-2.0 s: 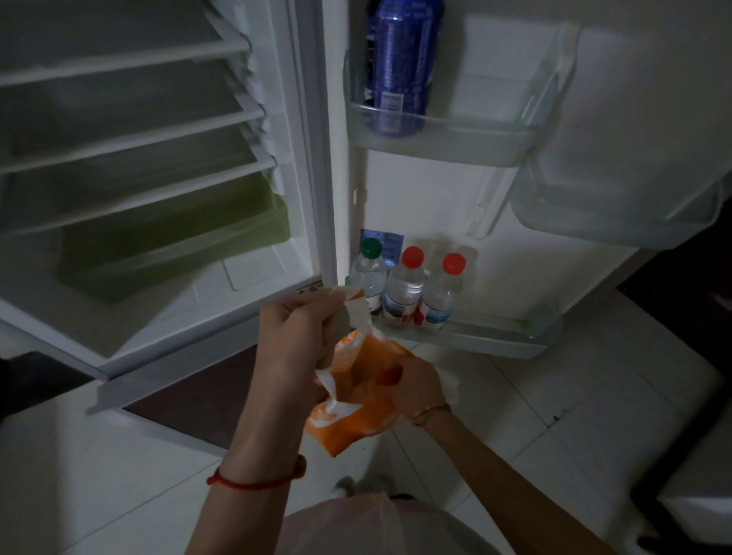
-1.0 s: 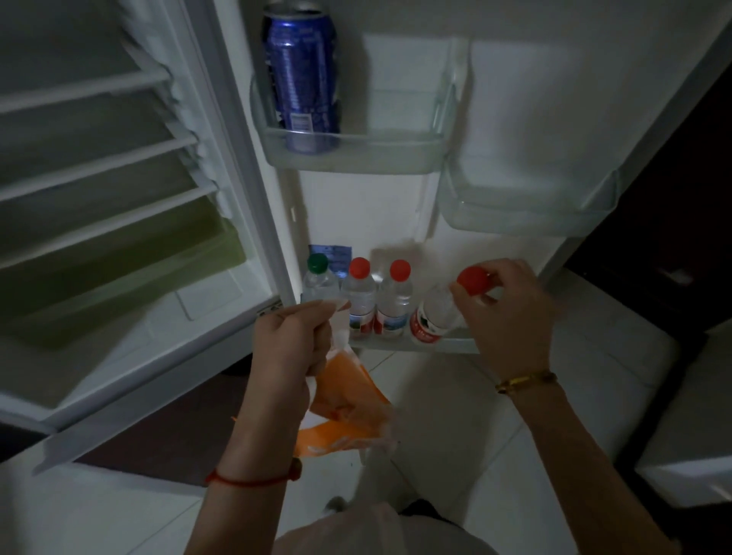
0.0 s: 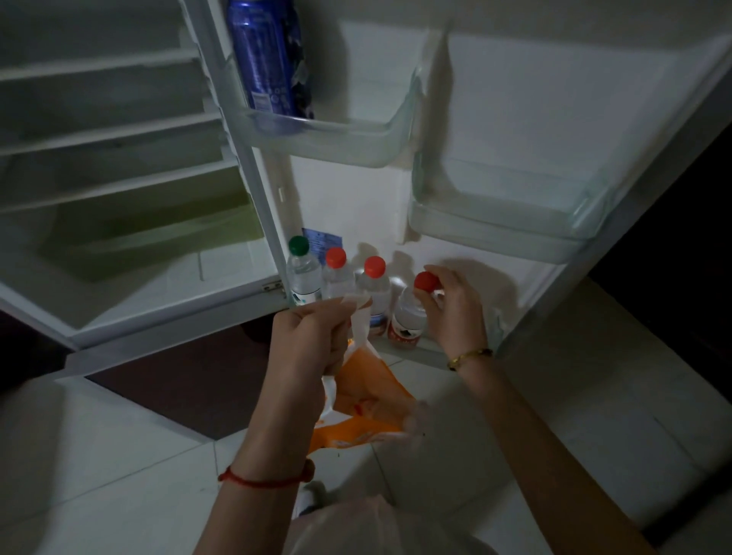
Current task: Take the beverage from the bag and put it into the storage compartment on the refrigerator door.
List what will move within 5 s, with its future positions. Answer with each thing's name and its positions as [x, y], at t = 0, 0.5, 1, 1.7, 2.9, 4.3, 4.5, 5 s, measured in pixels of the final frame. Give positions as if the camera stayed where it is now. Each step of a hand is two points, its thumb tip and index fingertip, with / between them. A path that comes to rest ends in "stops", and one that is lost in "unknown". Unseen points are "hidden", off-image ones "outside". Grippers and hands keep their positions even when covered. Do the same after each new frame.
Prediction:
orange and white plastic bag: [366, 400] [373, 419] [427, 499] [429, 506] [423, 486] [156, 504] [86, 538] outside
white-capped clear bottle: hidden hidden hidden [423, 395] [450, 316] stops
left hand: [354, 304]/[357, 335] [356, 310]/[359, 334] [380, 331]/[384, 343] [332, 311]/[346, 328] [359, 350]/[373, 358] [126, 453]/[142, 458] [63, 487]/[77, 490] outside
right hand: [416, 290]/[426, 268] [418, 409]/[423, 422] [401, 421]/[416, 412] [429, 377]/[438, 371] [457, 292]/[475, 287] [252, 348]/[258, 351] [186, 368]/[193, 371] [72, 406]/[85, 409]

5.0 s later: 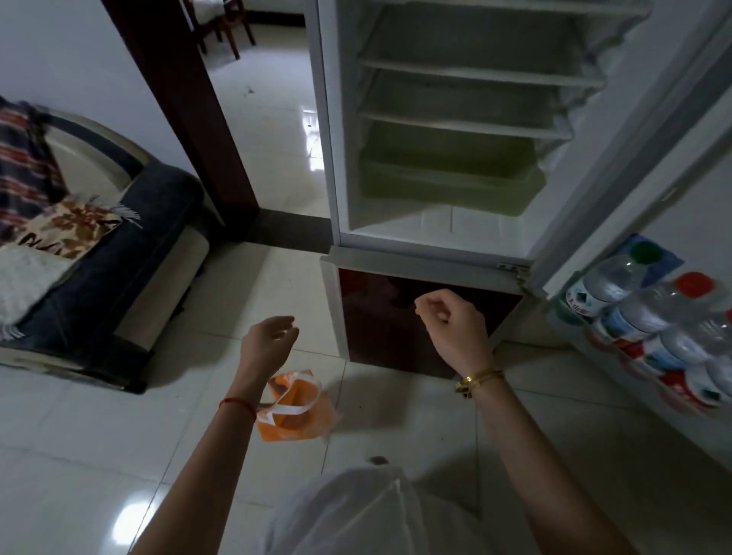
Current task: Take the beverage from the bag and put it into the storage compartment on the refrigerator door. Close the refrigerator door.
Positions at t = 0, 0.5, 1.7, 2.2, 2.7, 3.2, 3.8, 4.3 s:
refrigerator door: [698, 240] [698, 240] [698, 240] [698, 240] outside outside outside outside
left hand: [295, 330]/[294, 320] [373, 259]/[380, 234] outside outside outside outside outside outside
right hand: [419, 302]/[418, 308] [497, 292]/[491, 289] outside outside outside outside outside unknown

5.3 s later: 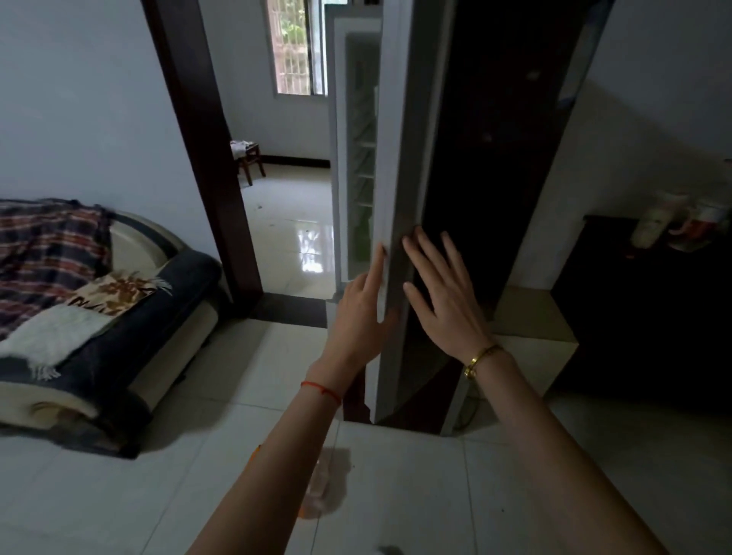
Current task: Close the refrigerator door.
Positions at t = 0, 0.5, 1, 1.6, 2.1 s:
refrigerator door: [480, 195] [444, 172] [419, 146] [423, 138] [416, 135]
left hand: [400, 308]/[378, 243] [339, 260]/[318, 202] [326, 223]/[304, 170] [331, 206]/[317, 163] [328, 208]/[321, 166]
right hand: [408, 283]/[411, 240] [351, 235]/[355, 201] [326, 205]/[331, 177] [333, 187]/[339, 163] [333, 187]/[341, 161]

